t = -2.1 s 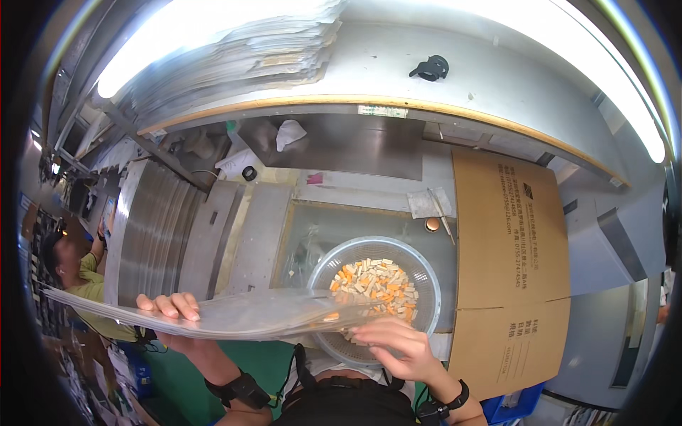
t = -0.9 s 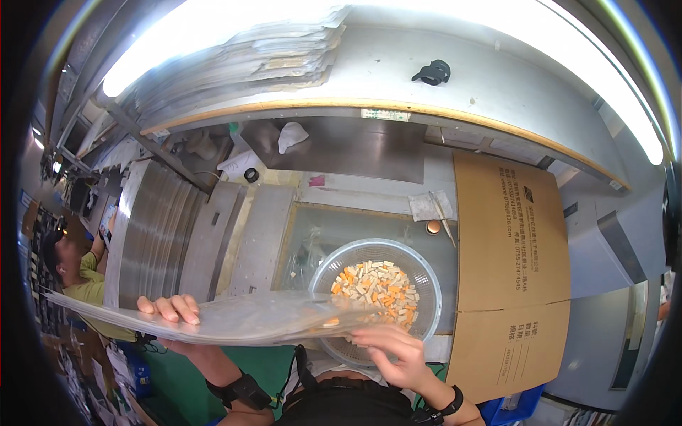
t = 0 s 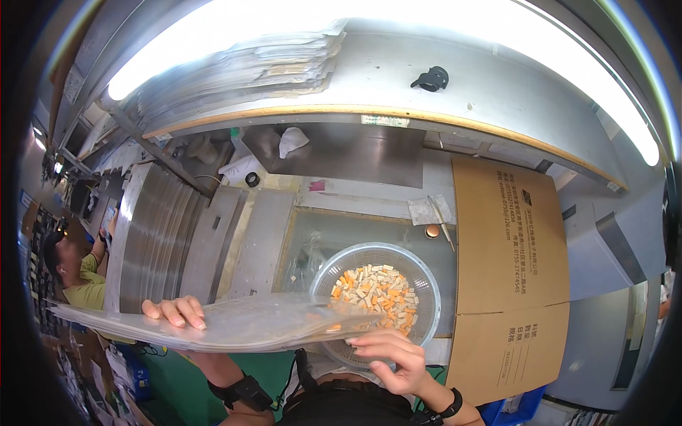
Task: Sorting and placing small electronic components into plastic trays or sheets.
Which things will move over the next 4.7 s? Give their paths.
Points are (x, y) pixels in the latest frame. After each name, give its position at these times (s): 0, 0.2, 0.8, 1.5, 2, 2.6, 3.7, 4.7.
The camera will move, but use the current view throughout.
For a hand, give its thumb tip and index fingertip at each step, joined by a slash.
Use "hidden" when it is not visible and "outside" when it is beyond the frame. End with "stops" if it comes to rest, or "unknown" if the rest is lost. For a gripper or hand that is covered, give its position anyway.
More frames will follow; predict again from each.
left hand: (152, 325)/(156, 312) (156, 331)/(157, 315) (149, 334)/(162, 316) (155, 341)/(165, 320) (147, 332)/(159, 316) (146, 329)/(159, 315) (147, 334)/(161, 316) (148, 338)/(160, 320)

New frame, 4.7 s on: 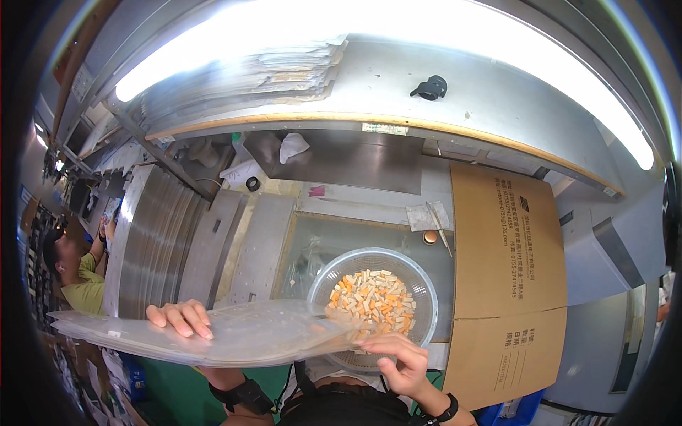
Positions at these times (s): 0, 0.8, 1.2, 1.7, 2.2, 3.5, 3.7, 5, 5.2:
stack of translucent plastic sheets: (241, 334) (240, 336) (245, 336) (247, 331) (245, 329) (309, 372) (294, 368) (278, 374) (279, 375)
left hand: (149, 337)/(161, 320) (151, 339)/(164, 319) (157, 339)/(172, 319) (160, 331)/(178, 317) (150, 318)/(158, 306) (237, 333)/(241, 339) (228, 337)/(223, 346) (212, 352)/(207, 360) (210, 352)/(206, 359)
right hand: (378, 356)/(369, 346) (376, 359)/(366, 346) (368, 363)/(357, 351) (365, 344)/(358, 326) (374, 333)/(369, 322) (405, 369)/(404, 353) (419, 359)/(409, 347) (413, 331)/(402, 323) (413, 341)/(401, 333)

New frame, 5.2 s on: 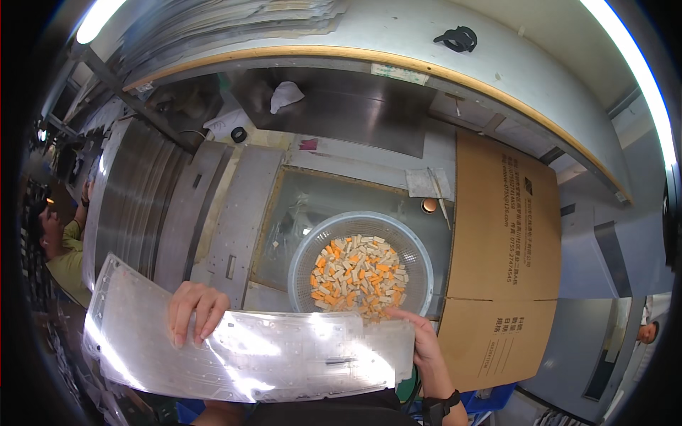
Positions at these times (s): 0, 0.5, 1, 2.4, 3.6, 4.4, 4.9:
stack of translucent plastic sheets: (256, 354) (262, 352) (314, 337) (347, 311) (363, 308) stops
small pale scrap piece: hidden hidden hidden hidden (279, 243) (299, 228) (319, 214)
left hand: (178, 330)/(175, 338) (185, 318)/(185, 327) (234, 276)/(238, 298) (243, 266)/(248, 292) (284, 263)/(291, 264) (287, 253)/(284, 253) (315, 217)/(311, 213)
right hand: (403, 319)/(390, 308) (388, 346)/(384, 326) (406, 338)/(408, 321) (458, 308)/(458, 295) (456, 303)/(459, 283) (454, 299)/(454, 289) (455, 298)/(455, 290)

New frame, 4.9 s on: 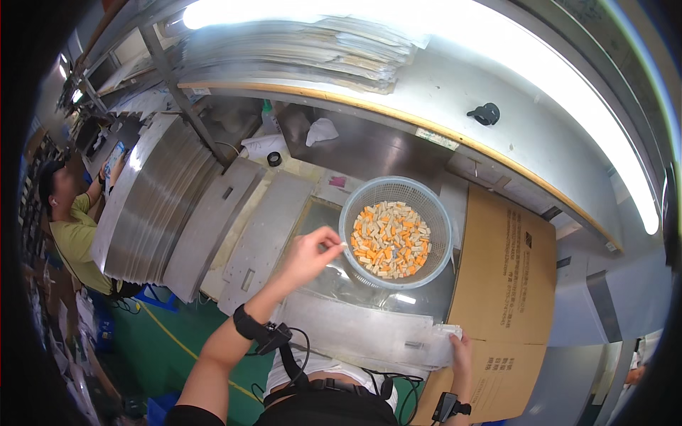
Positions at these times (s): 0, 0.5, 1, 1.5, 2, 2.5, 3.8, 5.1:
stack of translucent plastic sheets: (364, 333) (364, 333) (361, 332) (358, 331) (358, 331) (359, 303) (360, 295) (354, 316)
left hand: (340, 247)/(336, 243) (347, 270)/(351, 263) (292, 311)/(279, 293) (294, 305)/(294, 306) (295, 313)/(298, 306) (288, 300)/(289, 291) (278, 271)/(282, 273) (263, 285)/(267, 281)
right hand: (450, 336)/(450, 329) (449, 338)/(448, 332) (446, 334)/(446, 331) (439, 338)/(446, 328) (434, 343)/(439, 328) (441, 335)/(446, 321) (455, 314)/(442, 315) (438, 336)/(441, 335)

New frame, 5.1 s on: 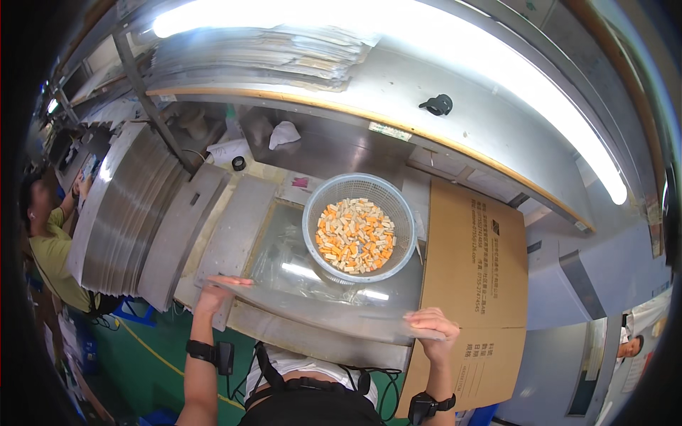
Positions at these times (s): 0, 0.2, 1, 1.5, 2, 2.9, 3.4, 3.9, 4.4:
stack of translucent plastic sheets: (325, 312) (323, 310) (339, 304) (332, 313) (317, 316) (316, 272) (243, 245) stops
left hand: (235, 288)/(238, 284) (239, 295)/(240, 282) (265, 301)/(268, 301) (265, 304)/(269, 301) (279, 318)/(279, 314) (234, 314)/(267, 315) (214, 324)/(205, 309) (223, 320)/(210, 305) (205, 317)/(188, 305)
right hand: (410, 326)/(414, 325) (412, 328)/(413, 323) (432, 306)/(427, 309) (428, 315)/(425, 315) (324, 348)/(310, 325) (342, 248)/(357, 222) (265, 216)/(271, 206) (267, 222)/(291, 203) (261, 239)/(277, 235)

